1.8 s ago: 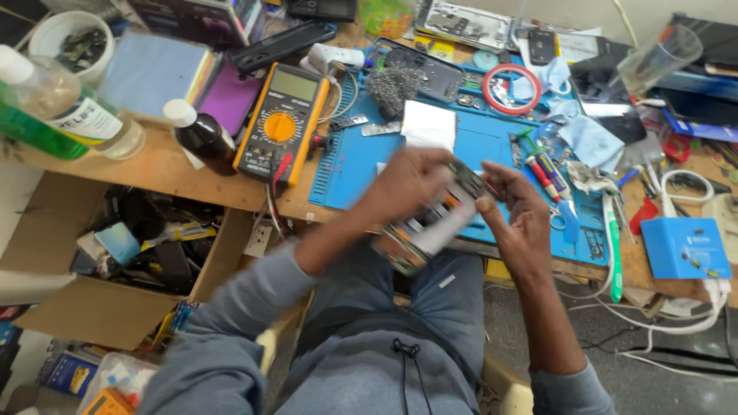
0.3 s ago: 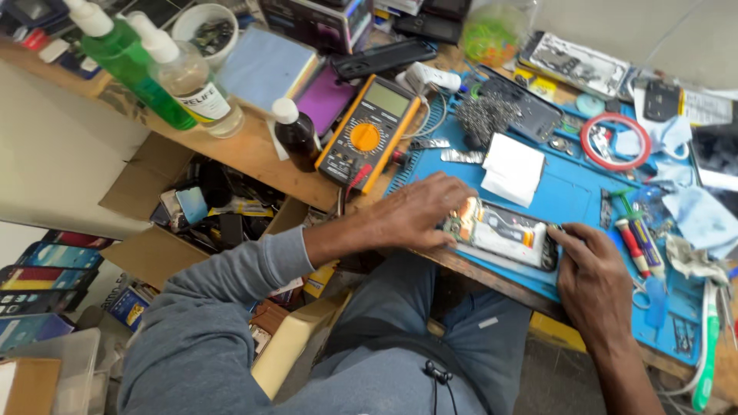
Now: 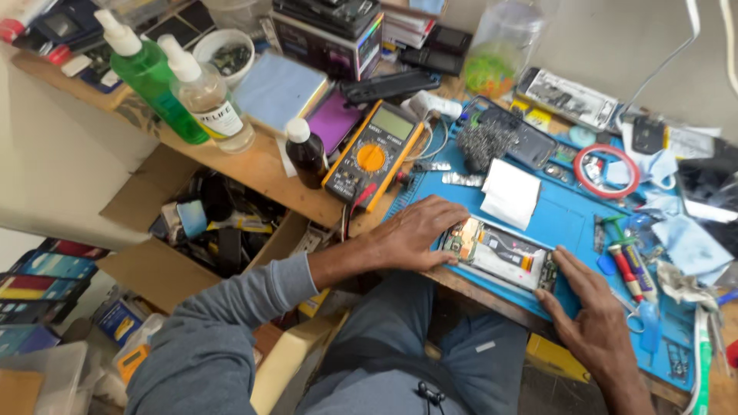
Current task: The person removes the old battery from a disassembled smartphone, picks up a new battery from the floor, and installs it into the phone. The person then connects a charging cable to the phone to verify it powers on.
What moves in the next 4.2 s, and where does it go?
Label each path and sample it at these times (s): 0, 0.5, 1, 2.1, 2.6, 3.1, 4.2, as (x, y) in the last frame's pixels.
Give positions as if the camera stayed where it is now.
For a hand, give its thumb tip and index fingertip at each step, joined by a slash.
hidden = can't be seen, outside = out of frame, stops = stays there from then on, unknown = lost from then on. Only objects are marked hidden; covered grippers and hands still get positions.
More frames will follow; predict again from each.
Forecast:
phone battery with white label: hidden hidden hidden hidden (503, 229) (477, 228) (474, 236)
white battery wrapper: (510, 193) (510, 193) (530, 203) (536, 225) (563, 224) (544, 231) (700, 279)
left hand: (453, 264)/(469, 215) (475, 220)/(488, 182) (517, 187)/(518, 185) (539, 191)/(558, 180) (490, 189)/(518, 170) (462, 183)/(483, 187) (468, 221)/(475, 213)
right hand: (544, 291)/(558, 252) (571, 286)/(598, 255) (558, 273)/(580, 240) (550, 214)/(539, 216) (607, 216)/(585, 214) (618, 223)/(593, 216) (734, 296)/(721, 292)

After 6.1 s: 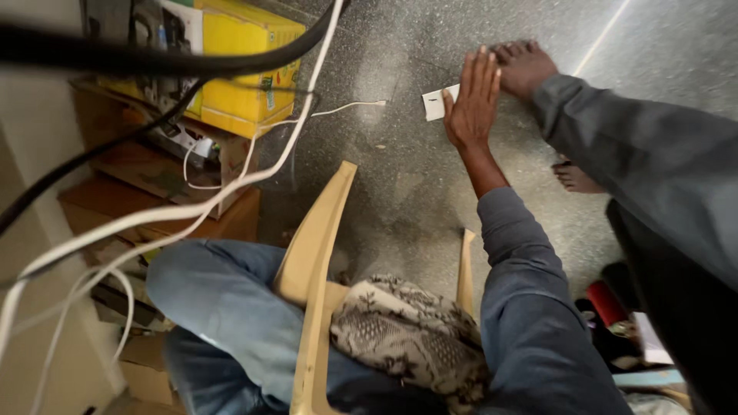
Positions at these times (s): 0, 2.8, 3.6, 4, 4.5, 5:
phone battery with white label: (445, 101) (470, 89) (404, 165) outside outside outside
right hand: (437, 70)/(473, 22) (409, 116)/(447, 60) (403, 151)/(407, 139) outside outside outside

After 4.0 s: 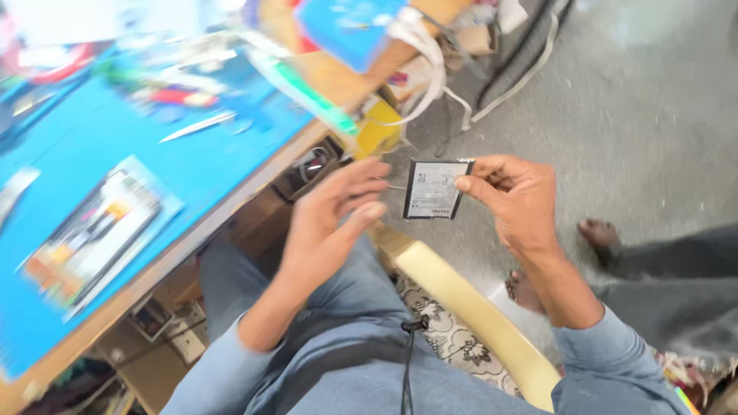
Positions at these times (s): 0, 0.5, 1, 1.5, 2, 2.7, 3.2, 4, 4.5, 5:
disassembled smartphone: (92, 236) (92, 236) (92, 236) (92, 236) (92, 236) (92, 236) (92, 236) (79, 208) (95, 195) (97, 195)
phone battery with white label: (436, 189) (314, 246) (261, 230) (214, 282) (243, 262) (241, 289) (254, 252) (109, 161) (100, 177) (102, 178)
left hand: (377, 206)/(375, 162) (283, 246)/(296, 230) (243, 268)/(252, 254) (195, 295)/(211, 273) (225, 284)/(233, 268) (216, 280)/(226, 270) (222, 282)/(222, 263) (83, 270)/outside (73, 260)/outside (73, 258)/(4, 205)
right hand: (461, 185)/(465, 172) (345, 230)/(345, 209) (292, 246)/(292, 229) (213, 272)/(190, 259) (265, 256)/(267, 247) (246, 266)/(252, 257) (278, 258)/(281, 245) (163, 192)/(99, 147) (145, 197)/(89, 165) (144, 201)/(93, 167)

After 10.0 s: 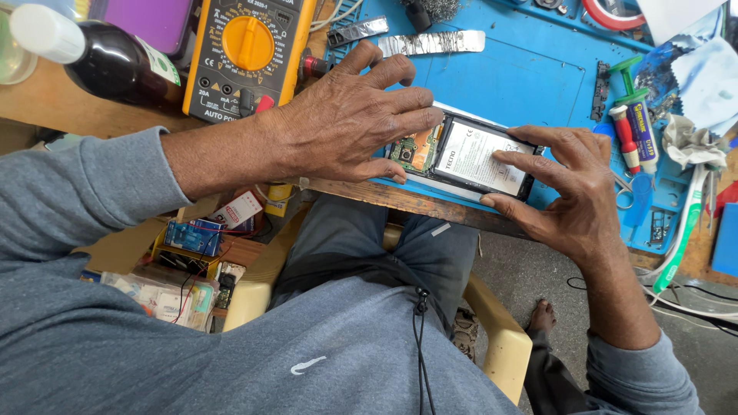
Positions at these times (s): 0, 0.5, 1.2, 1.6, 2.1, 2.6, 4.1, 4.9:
disassembled smartphone: (459, 152) (459, 153) (458, 151) (462, 150) (478, 144) (482, 146) (478, 138) (458, 140)
phone battery with white label: (485, 158) (484, 159) (485, 157) (487, 157) (499, 152) (503, 153) (497, 141) (470, 145)
left hand: (398, 182)/(436, 114) (397, 180)/(436, 116) (398, 188)/(436, 113) (399, 185)/(423, 119) (398, 181)/(403, 122) (400, 178)/(401, 120) (397, 178)/(396, 117) (381, 227)/(424, 146)
right hand: (485, 202)/(499, 154) (484, 203)/(498, 155) (486, 204)/(499, 156) (489, 203)/(475, 136) (490, 200)/(443, 119) (491, 199)/(438, 115) (486, 200)/(455, 144) (478, 208)/(490, 175)

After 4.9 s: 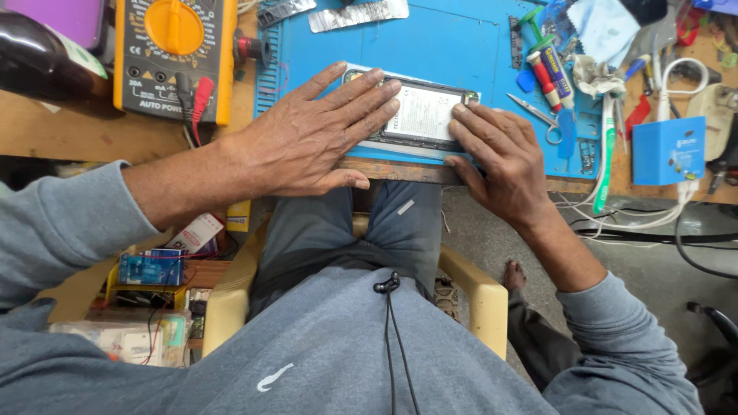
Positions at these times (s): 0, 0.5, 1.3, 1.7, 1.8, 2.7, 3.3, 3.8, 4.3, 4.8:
disassembled smartphone: (411, 111) (411, 111) (411, 111) (423, 110) (425, 113) (427, 115) (433, 114) (431, 116) (427, 116) (421, 114)
phone battery with white label: (422, 113) (422, 113) (422, 113) (438, 114) (437, 116) (437, 120) (439, 120) (439, 120) (435, 120) (427, 117)
left hand: (366, 185)/(394, 100) (395, 190)/(414, 103) (415, 195)/(432, 119) (421, 207)/(429, 126) (425, 218)/(428, 135) (438, 235)/(438, 146) (411, 178)/(411, 122) (404, 176)/(406, 125) (400, 174)/(406, 129) (381, 164)/(394, 139)
right hand: (449, 155)/(454, 122) (423, 193)/(446, 133) (429, 200)/(454, 131) (424, 199)/(439, 131) (443, 185)/(450, 119) (441, 165)/(441, 103) (431, 156)/(429, 109) (418, 164)/(416, 111) (415, 177)/(413, 125) (434, 188)/(449, 137)

